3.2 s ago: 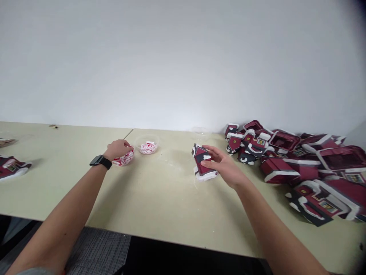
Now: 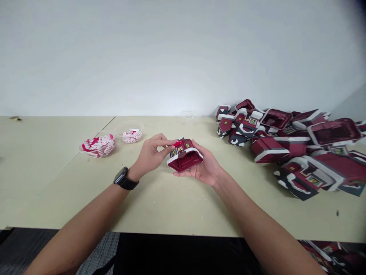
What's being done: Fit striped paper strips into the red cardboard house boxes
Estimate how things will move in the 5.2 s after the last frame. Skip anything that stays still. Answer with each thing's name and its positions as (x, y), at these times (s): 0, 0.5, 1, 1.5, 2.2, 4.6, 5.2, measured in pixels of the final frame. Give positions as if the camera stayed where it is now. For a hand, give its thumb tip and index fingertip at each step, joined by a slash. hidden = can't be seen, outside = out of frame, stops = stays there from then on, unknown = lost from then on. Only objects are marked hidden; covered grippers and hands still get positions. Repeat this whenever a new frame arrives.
red cardboard house box: (184, 155) (184, 155) (184, 155) (187, 157) (188, 159) outside outside
red and white paper strip: (178, 144) (179, 144) (179, 144) (181, 149) (179, 154) hidden hidden
left hand: (176, 147)/(179, 143) (170, 147)/(183, 144) (169, 147)/(183, 145) (173, 151)/(182, 152) (179, 155)/(182, 147) (63, 123)/(61, 131) (181, 154)/(186, 146)
right hand: (190, 140)/(177, 147) (191, 140)/(177, 145) (190, 140)/(176, 146) (184, 147)/(176, 148) (178, 153)/(183, 149) (177, 156)/(178, 149) (184, 144)/(178, 146)

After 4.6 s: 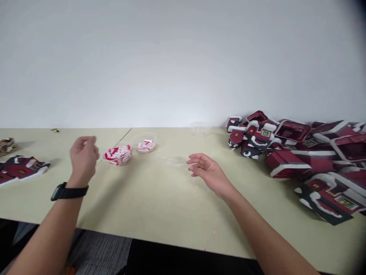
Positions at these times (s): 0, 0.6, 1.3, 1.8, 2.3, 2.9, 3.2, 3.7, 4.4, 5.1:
left hand: (96, 136)/(94, 142) (192, 165)/(197, 157) (180, 158)/(181, 157) (180, 159)/(181, 158) (180, 159)/(181, 159) (180, 159)/(181, 160) (180, 160)/(181, 159) (184, 173)/(199, 163) (177, 165)/(195, 151) (183, 171)/(206, 161)
right hand: (188, 166)/(189, 160) (195, 156)/(189, 157) unknown

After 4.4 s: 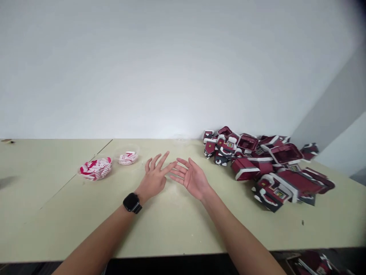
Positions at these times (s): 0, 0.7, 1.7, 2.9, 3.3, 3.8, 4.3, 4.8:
red cardboard house box: (227, 145) (227, 145) (225, 143) (173, 158) (172, 162) (160, 158) (168, 167) (170, 168)
left hand: (160, 176)/(176, 162) (165, 182)/(185, 170) (161, 171)/(170, 161) (173, 175)/(164, 151) (173, 173)/(167, 154) (162, 163)/(159, 157) (167, 169)/(169, 165) (151, 159)/(154, 163)
right hand: (187, 158)/(177, 159) (194, 155)/(181, 154) (219, 155)/(225, 131) (182, 152)/(172, 158) (180, 155)/(171, 160) (175, 161)/(177, 159) (170, 166)/(173, 159) (170, 167)/(175, 162)

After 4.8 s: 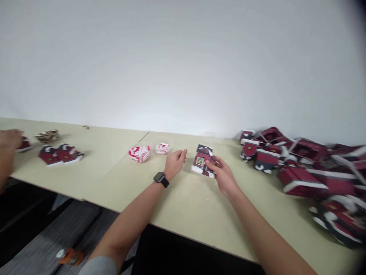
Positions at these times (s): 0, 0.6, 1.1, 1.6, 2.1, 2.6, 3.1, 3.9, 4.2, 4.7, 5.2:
red and white paper strip: hidden hidden hidden hidden hidden (154, 138) (188, 153) (198, 155) (199, 159) stops
left hand: (186, 150)/(187, 155) (146, 150)/(148, 154) (148, 151)/(148, 154) (149, 151)/(146, 152) (147, 150)/(146, 150) (156, 140)/(156, 138) (192, 156)/(190, 151) (200, 158)/(198, 155) (203, 159)/(199, 160) stops
right hand: (205, 160)/(209, 157) (204, 162)/(209, 158) (205, 163)/(209, 158) (205, 164)/(209, 159) (205, 163)/(209, 158) (205, 164)/(209, 159) (204, 160)/(209, 157) (204, 160)/(212, 155) (206, 160)/(215, 152) stops

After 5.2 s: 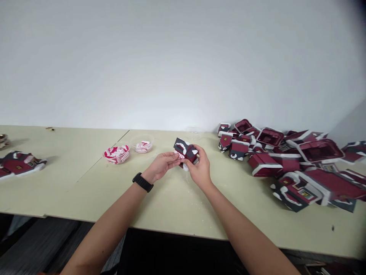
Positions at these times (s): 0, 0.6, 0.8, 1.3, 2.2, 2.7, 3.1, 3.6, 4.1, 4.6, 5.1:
red cardboard house box: (186, 153) (182, 156) (182, 157) (181, 158) (182, 157) (184, 154) (182, 155) (181, 154) (184, 157) stops
left hand: (181, 155)/(179, 157) (181, 154)/(180, 145) (180, 156)/(181, 147) (181, 156)/(180, 149) (182, 156)/(180, 149) (181, 152)/(175, 162) (177, 150)/(174, 159) (178, 151)/(173, 159) (182, 154)/(175, 161) stops
right hand: (183, 157)/(191, 146) (182, 157)/(187, 148) (181, 157)/(186, 149) (182, 157)/(185, 149) (182, 157)/(186, 150) (182, 156)/(190, 149) (180, 161)/(188, 151) (180, 162)/(187, 152) (181, 162)/(186, 148) stops

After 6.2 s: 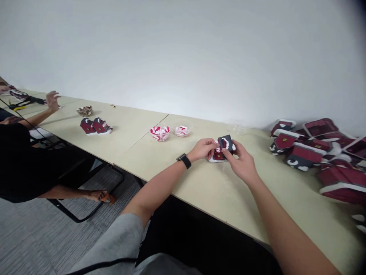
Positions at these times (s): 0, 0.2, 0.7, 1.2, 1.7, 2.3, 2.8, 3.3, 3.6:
red cardboard house box: (223, 148) (222, 148) (226, 149) (227, 145) (226, 141) (225, 142) (228, 141) (237, 140) (229, 141)
red and white paper strip: (217, 145) (217, 145) (220, 146) (218, 142) (218, 141) (216, 141) (220, 139) (211, 132) (218, 140)
left hand: (221, 144)/(214, 149) (221, 143)/(214, 149) (223, 143)/(216, 150) (225, 141)/(218, 147) (222, 137)/(216, 145) (220, 136)/(216, 144) (228, 140)/(220, 146) (219, 134)/(211, 140) (226, 140)/(216, 147)
right hand: (223, 148)/(228, 140) (223, 149)/(228, 140) (223, 149)/(228, 142) (225, 146)/(230, 140) (224, 144)/(231, 134) (223, 144)/(231, 132) (227, 144)/(233, 132) (240, 140)/(246, 132) (232, 142)/(237, 133)

